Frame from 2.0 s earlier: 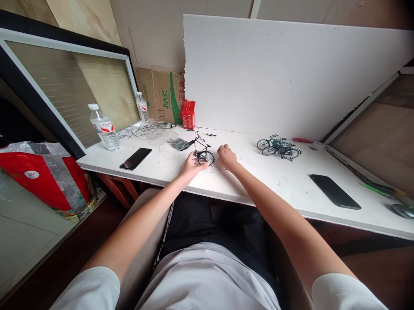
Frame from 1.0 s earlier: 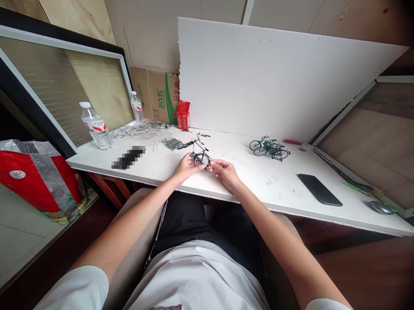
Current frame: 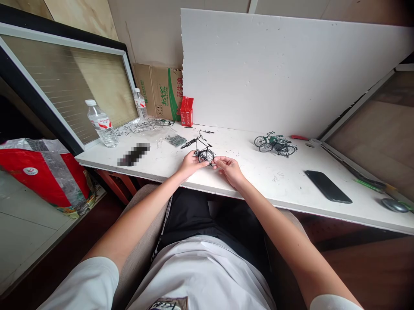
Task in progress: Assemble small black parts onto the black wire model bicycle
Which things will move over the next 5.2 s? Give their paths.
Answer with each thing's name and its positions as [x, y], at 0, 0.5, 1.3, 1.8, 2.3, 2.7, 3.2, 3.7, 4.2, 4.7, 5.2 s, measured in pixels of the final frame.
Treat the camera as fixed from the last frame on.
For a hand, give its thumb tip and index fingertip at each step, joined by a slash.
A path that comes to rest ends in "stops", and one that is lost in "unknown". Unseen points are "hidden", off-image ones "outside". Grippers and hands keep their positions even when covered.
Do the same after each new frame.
left hand: [210, 163]/[203, 153] [210, 162]/[204, 154] [208, 159]/[203, 154] [208, 160]/[204, 154] [208, 159]/[203, 154] [207, 155]/[202, 154] stops
right hand: [214, 160]/[214, 160] [214, 159]/[214, 161] [215, 161]/[216, 156] [211, 163]/[211, 157] [212, 160]/[213, 161] [213, 161]/[213, 162] [219, 156]/[220, 152] stops

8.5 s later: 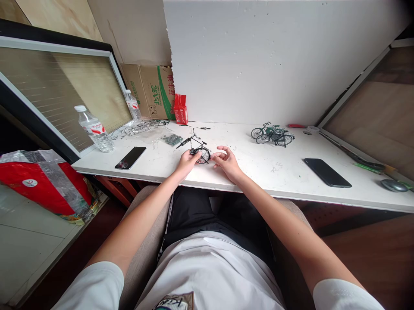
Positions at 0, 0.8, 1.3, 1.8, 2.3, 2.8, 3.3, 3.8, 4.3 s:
right hand: [212, 155]/[218, 149] [212, 155]/[219, 149] [212, 155]/[220, 148] [212, 155]/[218, 149] [212, 156]/[214, 150] [212, 157]/[210, 151] [211, 160]/[208, 155] [208, 161]/[210, 154] [210, 160]/[212, 153]

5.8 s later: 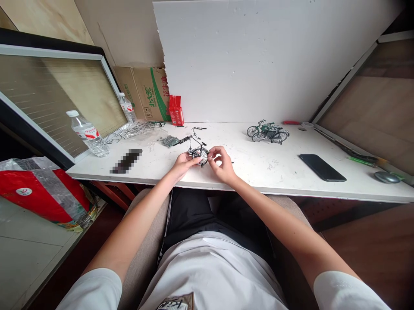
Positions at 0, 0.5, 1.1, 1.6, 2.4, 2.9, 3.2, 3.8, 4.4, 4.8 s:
right hand: [208, 157]/[210, 152] [227, 146]/[225, 147] [223, 146]/[222, 148] [215, 139]/[215, 142] [206, 157]/[202, 157] [206, 157]/[202, 158] [206, 157]/[203, 158] [205, 158]/[203, 158] stops

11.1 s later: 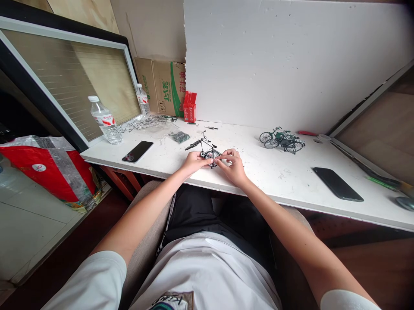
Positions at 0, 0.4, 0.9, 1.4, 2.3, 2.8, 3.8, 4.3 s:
black wire model bicycle: [206, 149] [207, 149] [207, 149] [208, 150] [206, 150] [196, 145] [199, 145] [199, 145]
left hand: [216, 161]/[212, 158] [217, 161]/[213, 159] [217, 160]/[212, 158] [218, 162]/[213, 158] [217, 161]/[212, 157] [208, 151]/[203, 150] stops
right hand: [215, 159]/[215, 159] [215, 161]/[216, 161] [216, 160]/[215, 160] [216, 161]/[217, 162] [217, 160]/[216, 160] [222, 159]/[220, 157] [230, 147]/[230, 150] [235, 148]/[232, 150]

